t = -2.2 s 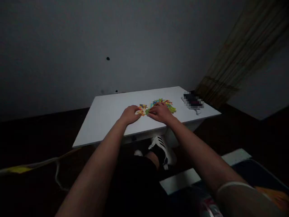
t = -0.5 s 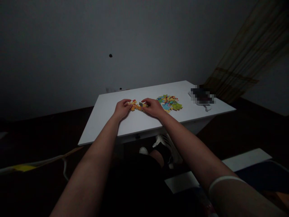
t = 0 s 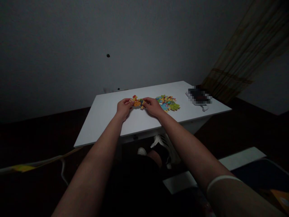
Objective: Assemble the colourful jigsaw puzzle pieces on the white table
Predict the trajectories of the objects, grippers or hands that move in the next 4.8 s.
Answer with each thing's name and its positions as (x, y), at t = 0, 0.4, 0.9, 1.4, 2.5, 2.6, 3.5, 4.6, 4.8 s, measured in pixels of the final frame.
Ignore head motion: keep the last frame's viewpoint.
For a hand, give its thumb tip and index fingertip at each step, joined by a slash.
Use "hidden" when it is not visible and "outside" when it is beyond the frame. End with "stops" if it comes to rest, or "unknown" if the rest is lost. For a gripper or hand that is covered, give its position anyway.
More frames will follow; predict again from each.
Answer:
orange jigsaw piece: (136, 102) (135, 101) (134, 100) (133, 99) (132, 98) (135, 99) (138, 108) stops
left hand: (136, 101)/(133, 100) (134, 100)/(131, 101) (133, 99)/(130, 101) (133, 98)/(129, 100) (134, 99)/(129, 101) (135, 100)/(130, 101) (139, 108)/(137, 102) (137, 105)/(135, 101) (138, 105)/(135, 101)

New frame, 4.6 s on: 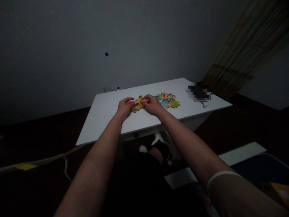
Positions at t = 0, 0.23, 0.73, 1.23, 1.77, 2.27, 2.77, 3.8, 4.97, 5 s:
yellow and red jigsaw piece: (141, 101) (141, 101) (141, 101) (139, 102) (138, 109) stops
left hand: (136, 103)/(134, 100) (138, 103)/(134, 99) (138, 106)/(135, 100) (136, 107)/(135, 100) (131, 108)/(133, 104) stops
right hand: (140, 101)/(142, 101) (140, 102)/(142, 101) (140, 103)/(142, 102) (141, 102)/(142, 100) (141, 104)/(140, 106) (142, 104)/(140, 106) (148, 97)/(145, 95) (158, 106)/(156, 99) (175, 94)/(174, 92) (174, 94)/(173, 92)

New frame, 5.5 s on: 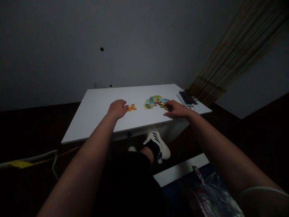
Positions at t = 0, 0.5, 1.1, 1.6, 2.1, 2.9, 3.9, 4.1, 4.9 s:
green and pale blue jigsaw piece: hidden hidden hidden hidden hidden hidden (165, 100) (162, 100) (146, 97)
right hand: (164, 115)/(164, 107) (169, 116)/(171, 98) (168, 102)/(172, 106) (153, 105)/(151, 101) (158, 106)/(156, 103) (156, 106)/(156, 101) (166, 99)/(165, 97) (164, 98)/(161, 97) (147, 97)/(147, 100)

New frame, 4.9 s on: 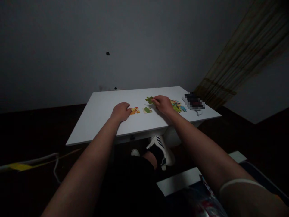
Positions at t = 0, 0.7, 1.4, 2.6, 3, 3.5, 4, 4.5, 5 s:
lime green jigsaw piece: hidden hidden (170, 109) (159, 107) (156, 107) stops
orange and yellow jigsaw piece: hidden hidden hidden hidden hidden hidden hidden (163, 107) (169, 109)
right hand: (151, 100)/(150, 103) (160, 101)/(160, 98) (174, 110)/(173, 108) (164, 108)/(163, 105) (163, 112)/(162, 105) (169, 105)/(167, 106) (163, 109)/(163, 106) (161, 110)/(161, 104) (174, 105)/(171, 102)

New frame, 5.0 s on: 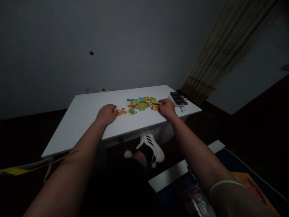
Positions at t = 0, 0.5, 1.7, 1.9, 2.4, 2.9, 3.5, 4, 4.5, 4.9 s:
orange and yellow jigsaw piece: (156, 108) (155, 106) (159, 106) (159, 106) (160, 108) (162, 109) stops
right hand: (161, 104)/(158, 102) (156, 108)/(157, 105) (160, 106)/(162, 106) (157, 109)/(163, 106) (159, 109)/(163, 103) (138, 110)/(141, 105) (150, 100)/(149, 99) (153, 101)/(152, 98) (140, 109)/(141, 105) (139, 109)/(140, 105)

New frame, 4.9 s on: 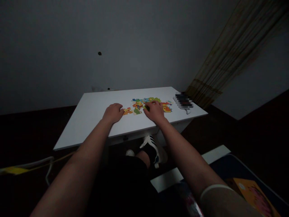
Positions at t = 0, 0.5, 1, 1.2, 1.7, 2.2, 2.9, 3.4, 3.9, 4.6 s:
yellow-green jigsaw piece: hidden (160, 101) (145, 113) stops
right hand: (144, 108)/(145, 105) (167, 99)/(163, 99) (154, 104)/(152, 107) (156, 105)/(153, 103) (148, 109)/(147, 105) (148, 109)/(146, 105) (152, 106)/(150, 101) (159, 105)/(156, 101) (159, 105)/(156, 102) (158, 102)/(157, 99)

